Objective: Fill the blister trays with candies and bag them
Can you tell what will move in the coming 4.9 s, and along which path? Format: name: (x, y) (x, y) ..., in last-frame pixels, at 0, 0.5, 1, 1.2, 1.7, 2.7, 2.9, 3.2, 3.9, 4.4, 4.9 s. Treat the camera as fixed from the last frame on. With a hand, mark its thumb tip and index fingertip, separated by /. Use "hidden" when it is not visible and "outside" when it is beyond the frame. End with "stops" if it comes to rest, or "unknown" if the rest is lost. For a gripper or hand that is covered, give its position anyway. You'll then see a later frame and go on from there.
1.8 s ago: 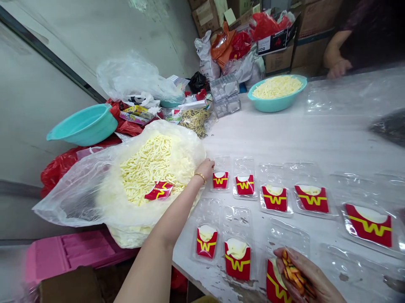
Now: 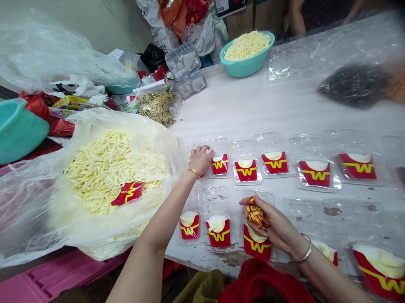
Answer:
handful of small burger candies: (257, 215) (266, 211) (274, 204) (276, 203) (288, 205) (319, 199) (318, 197) (321, 197) (357, 203) (364, 207) (390, 213)
small burger candy: hidden (241, 166) (239, 159) (239, 157) (237, 152) stops
small burger candy: hidden hidden hidden hidden (278, 192) (264, 142) stops
left hand: (210, 158)/(216, 154) (243, 170)/(245, 168) (235, 158)/(236, 161) (236, 159)/(237, 161) (277, 194)/(276, 189) (263, 143)/(266, 143) (265, 145)/(268, 146) (262, 150)/(270, 147) (304, 146)/(311, 140) (301, 153)/(303, 156) (383, 190)/(372, 188)
right hand: (255, 197)/(242, 205) (263, 197)/(254, 198) (273, 192)/(270, 193) (276, 191)/(274, 191) (290, 191)/(285, 192) (320, 189)/(313, 186) (318, 189)/(311, 185) (322, 188)/(315, 184) (356, 192)/(348, 188) (363, 196)/(355, 193) (395, 198)/(382, 196)

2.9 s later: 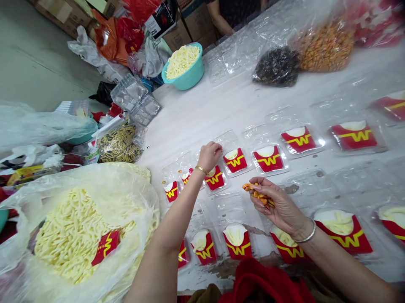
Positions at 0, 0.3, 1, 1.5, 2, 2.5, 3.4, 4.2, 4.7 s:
handful of small burger candies: (259, 194) (261, 193) (288, 189) (297, 189) (314, 188) (353, 189) outside outside outside
small burger candy: hidden hidden hidden hidden (299, 171) hidden hidden (281, 121) (281, 121)
small burger candy: hidden hidden hidden hidden hidden hidden (342, 107) (334, 111) (334, 111)
left hand: (220, 151)/(223, 151) (219, 157)/(225, 151) (245, 145)/(249, 137) (250, 148)/(254, 150) (303, 170)/(299, 169) (282, 122)/(283, 126) (352, 111)/(351, 110) outside outside
right hand: (257, 187)/(253, 184) (259, 185)/(256, 182) (284, 180)/(280, 176) (293, 180)/(289, 177) (314, 174)/(307, 174) (354, 171)/(339, 173) outside/(397, 152) outside outside

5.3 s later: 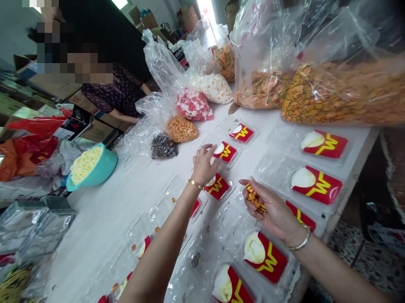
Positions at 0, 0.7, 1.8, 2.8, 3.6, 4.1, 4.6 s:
handful of small burger candies: (256, 199) (271, 184) (293, 181) (343, 183) (340, 216) (345, 217) (337, 217)
small burger candy: (210, 163) (213, 174) stops
small burger candy: hidden (262, 170) hidden (228, 132) stops
small burger candy: hidden hidden hidden hidden (316, 195) (287, 178) hidden
left hand: (221, 162)/(223, 154) (269, 170)/(268, 171) (229, 133)/(233, 129) (303, 140)/(299, 145) (328, 195)/(328, 187) (293, 180)/(292, 179) (288, 189)/(289, 179)
right hand: (254, 180)/(245, 183) (271, 167)/(263, 174) (293, 167)/(289, 167) (349, 164)/(338, 169) (336, 190)/(323, 195) (344, 193)/(330, 196) (332, 196)/(314, 191)

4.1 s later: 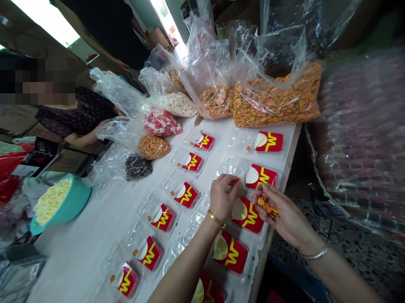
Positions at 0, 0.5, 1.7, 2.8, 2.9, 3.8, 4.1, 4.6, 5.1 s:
handful of small burger candies: (267, 207) (265, 208) (257, 269) outside outside outside outside outside outside
small burger candy: (239, 180) hidden (246, 184) (246, 184) (246, 184) (246, 184) (246, 184) (246, 184) hidden
left hand: (239, 182)/(240, 181) (238, 190)/(240, 181) (228, 229)/(229, 229) (208, 268)/(211, 263) (208, 272)/(211, 262) outside outside outside outside
right hand: (265, 188)/(259, 192) (260, 191)/(251, 189) (246, 246)/(243, 246) outside (226, 299)/outside outside outside outside outside

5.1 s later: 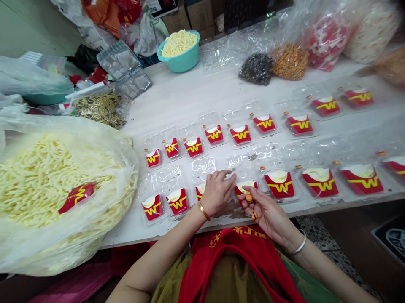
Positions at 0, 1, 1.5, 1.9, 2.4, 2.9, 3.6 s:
handful of small burger candies: (251, 205) (216, 213) (212, 210) (205, 223) (206, 218) (196, 225) (182, 235)
small burger candy: hidden hidden hidden hidden (162, 195) (157, 198) (148, 204)
left hand: (237, 189)/(239, 180) (191, 185)/(192, 184) (196, 187)/(198, 182) (198, 206)/(200, 206) (161, 195)/(164, 195) (163, 201)/(164, 191) (129, 213)/(129, 210)
right hand: (252, 190)/(245, 189) (210, 196)/(213, 200) (208, 196)/(208, 199) (196, 199)/(196, 205) (197, 195)/(198, 201) (194, 194)/(192, 197) (171, 213)/(169, 212)

